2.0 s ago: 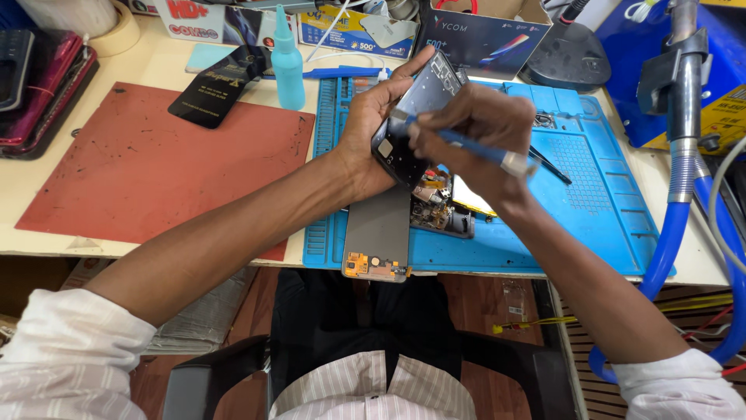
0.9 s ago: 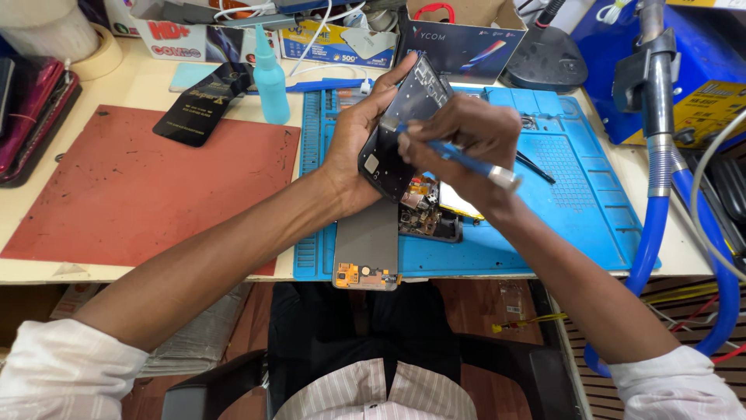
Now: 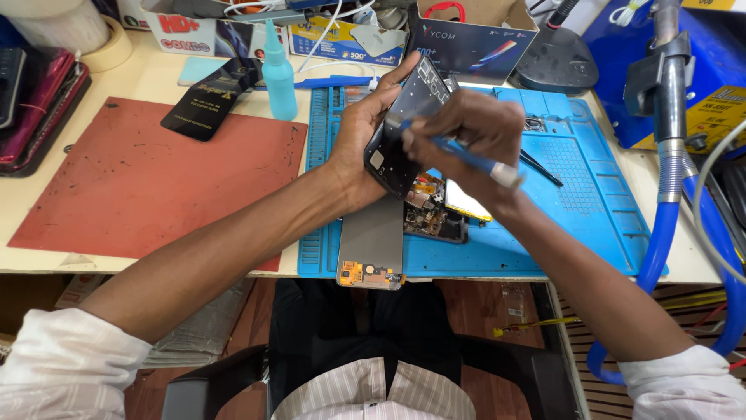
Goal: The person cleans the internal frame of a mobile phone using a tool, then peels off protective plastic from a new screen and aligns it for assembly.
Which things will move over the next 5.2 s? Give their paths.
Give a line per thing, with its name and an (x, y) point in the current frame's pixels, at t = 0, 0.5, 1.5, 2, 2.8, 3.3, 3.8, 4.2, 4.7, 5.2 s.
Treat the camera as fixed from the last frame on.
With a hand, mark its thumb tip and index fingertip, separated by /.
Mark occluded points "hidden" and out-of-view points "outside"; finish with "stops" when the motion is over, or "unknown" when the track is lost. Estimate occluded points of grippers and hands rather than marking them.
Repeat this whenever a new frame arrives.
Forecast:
black phone frame: (407, 126) (409, 120) (410, 129) (413, 136) (415, 140) (412, 141) (408, 137) (409, 132) stops
blue-handled metal scraper: (457, 152) (472, 138) (475, 144) (501, 105) (506, 97) (505, 107) (484, 123) (488, 101) (455, 149) (457, 153)
left hand: (400, 87)/(417, 51) (404, 78)/(427, 36) (404, 89)/(425, 55) (413, 93)/(436, 62) (414, 101)/(436, 70) (413, 102)/(436, 71) (403, 89)/(425, 59) (400, 83)/(423, 58) (397, 68)/(429, 91) (390, 68)/(426, 73)
right hand: (406, 146)/(420, 145) (409, 136)/(425, 141) (429, 118)/(445, 122) (449, 103)/(461, 104) (456, 96)/(465, 97) (455, 98)/(461, 97) (444, 97)/(453, 99) (437, 93)/(447, 94) (425, 114)/(436, 115) (409, 139)/(422, 142)

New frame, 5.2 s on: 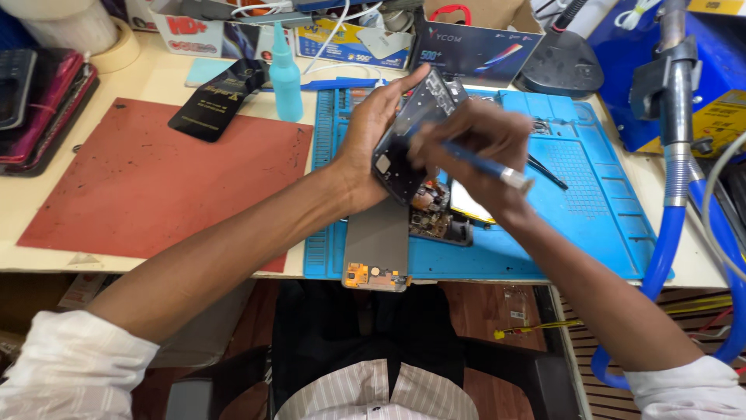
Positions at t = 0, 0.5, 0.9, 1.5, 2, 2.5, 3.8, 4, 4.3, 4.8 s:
black phone frame: (417, 135) (419, 133) (422, 136) (420, 144) (426, 141) (427, 140) (436, 144) (425, 157) (416, 176) (418, 185)
blue-handled metal scraper: (469, 157) (478, 139) (477, 165) (491, 139) (511, 106) (517, 117) (518, 110) (512, 120) (475, 145) (473, 143)
left hand: (402, 73)/(438, 78) (391, 69)/(433, 59) (400, 75)/(439, 64) (416, 78)/(449, 75) (428, 72)/(459, 105) (417, 76)/(450, 75) (434, 96)/(452, 61) (423, 90)/(457, 73) (390, 71)/(444, 99) (394, 97)/(448, 135)
right hand: (420, 143)/(434, 147) (420, 148)/(433, 149) (431, 141)/(448, 145) (456, 113)/(464, 113) (469, 101)/(476, 103) (460, 112)/(464, 112) (480, 87)/(489, 87) (466, 101)/(479, 97) (431, 133)/(443, 123) (427, 125)/(438, 124)

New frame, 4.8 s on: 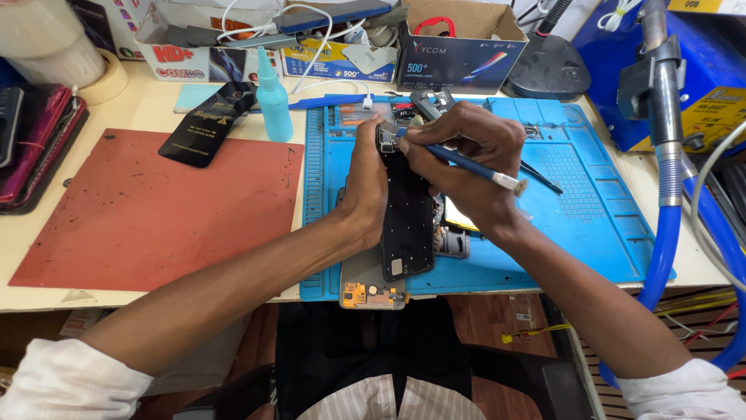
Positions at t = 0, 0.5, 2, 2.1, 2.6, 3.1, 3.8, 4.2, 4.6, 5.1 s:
blue-handled metal scraper: (455, 159) (460, 155) (460, 151) (478, 151) (484, 148) (482, 156) (489, 141) (500, 145) (502, 142) (495, 143)
left hand: (376, 117)/(431, 151) (372, 115)/(429, 146) (368, 118)/(431, 147) (368, 114)/(433, 147) (366, 110)/(432, 144) (373, 107)/(434, 139) (356, 91)/(441, 124) (368, 94)/(440, 134) stops
right hand: (409, 144)/(419, 142) (413, 141)/(424, 138) (414, 143)/(423, 142) (424, 138)/(434, 140) (426, 133)/(436, 136) (441, 136)/(455, 133) (448, 115)/(440, 111) (442, 121)/(449, 121) (462, 103)/(466, 118) (444, 114)/(453, 123)

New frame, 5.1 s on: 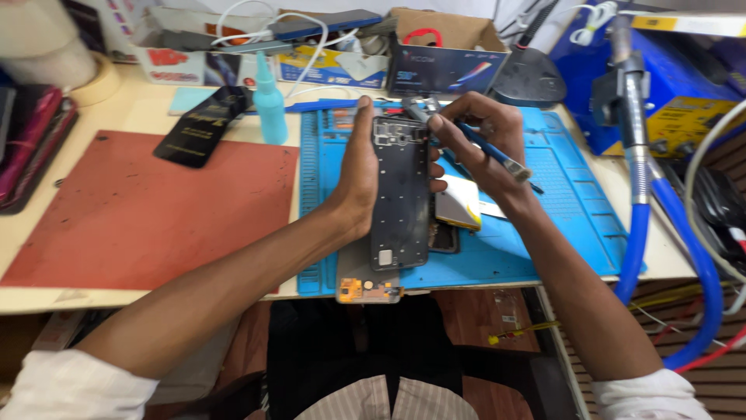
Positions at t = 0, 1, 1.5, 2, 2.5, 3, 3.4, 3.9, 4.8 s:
black phone frame: (401, 192) (386, 152) (415, 142) (423, 164) (420, 152) (408, 162) (401, 161) (400, 154) (404, 154)
blue-handled metal scraper: (484, 146) (472, 159) (487, 141) (495, 141) (517, 168) (443, 188) (438, 191) (445, 177) (443, 192)
left hand: (361, 99)/(431, 133) (330, 88)/(383, 79) (352, 82)/(418, 103) (402, 124)/(442, 115) (391, 128)/(434, 90) (393, 120)/(433, 100) (396, 132)/(424, 102) (386, 128)/(411, 95) (395, 127)/(423, 94)
right hand: (436, 119)/(443, 127) (412, 146)/(409, 134) (437, 115)/(432, 116) (470, 98)/(477, 85) (476, 122)/(485, 119) (398, 185)/(404, 173) (394, 184)/(402, 176) (391, 184)/(402, 180) (401, 202)/(409, 192)

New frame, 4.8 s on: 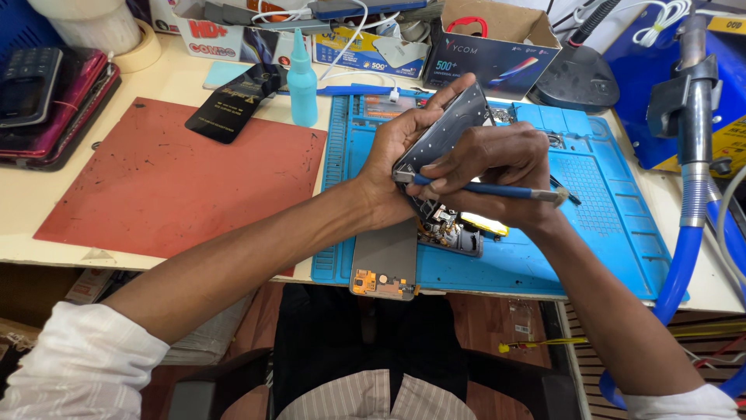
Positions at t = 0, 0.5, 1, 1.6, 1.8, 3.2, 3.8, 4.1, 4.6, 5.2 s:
black phone frame: (441, 145) (435, 144) (437, 147) (440, 144) (429, 140) (430, 165) (423, 152) (421, 151) (421, 157) (436, 177)
blue-handled metal scraper: (480, 188) (481, 181) (504, 149) (540, 111) (557, 83) (497, 178) stops
left hand: (435, 115)/(468, 82) (428, 108)/(457, 74) (426, 102)/(453, 78) (434, 97)/(456, 68) (420, 100)/(448, 51) (432, 90)/(459, 88) (411, 76)/(452, 81) (411, 77)/(453, 79) (409, 83)/(452, 82) (440, 108)/(485, 138)
right hand: (433, 194)/(443, 185) (433, 159)/(444, 157) (451, 134)/(465, 139) (503, 87)/(511, 82) (512, 110)/(517, 90) (527, 242)/(520, 253) (478, 72)/(477, 111) (485, 75)/(485, 112) (477, 81)/(475, 116) (458, 65)/(456, 64)

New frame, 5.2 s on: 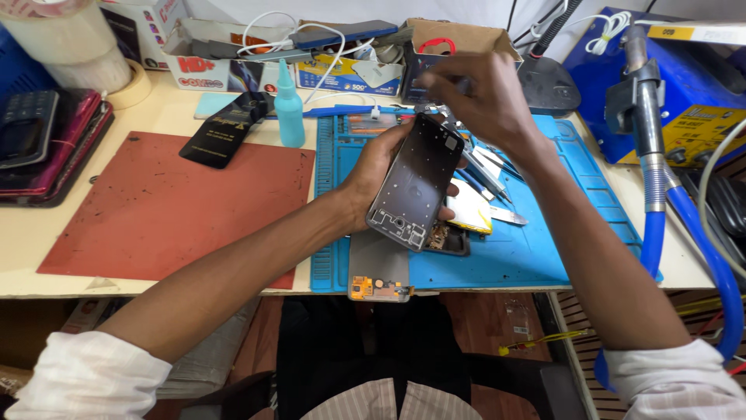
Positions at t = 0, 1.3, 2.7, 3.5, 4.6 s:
black phone frame: (416, 181) (399, 183) (390, 176) (392, 175) (410, 138)
blue plastic brush: (335, 111) (464, 48) (467, 114) (466, 106) (445, 110)
left hand: (413, 118)/(456, 141) (419, 132)/(424, 112) (409, 126)/(413, 116) (408, 127)/(410, 113) (351, 80)/(401, 65)
right hand: (426, 79)/(424, 78) (469, 69)/(458, 45) (461, 117)/(449, 101) (466, 112)/(454, 96) (440, 143)/(437, 131)

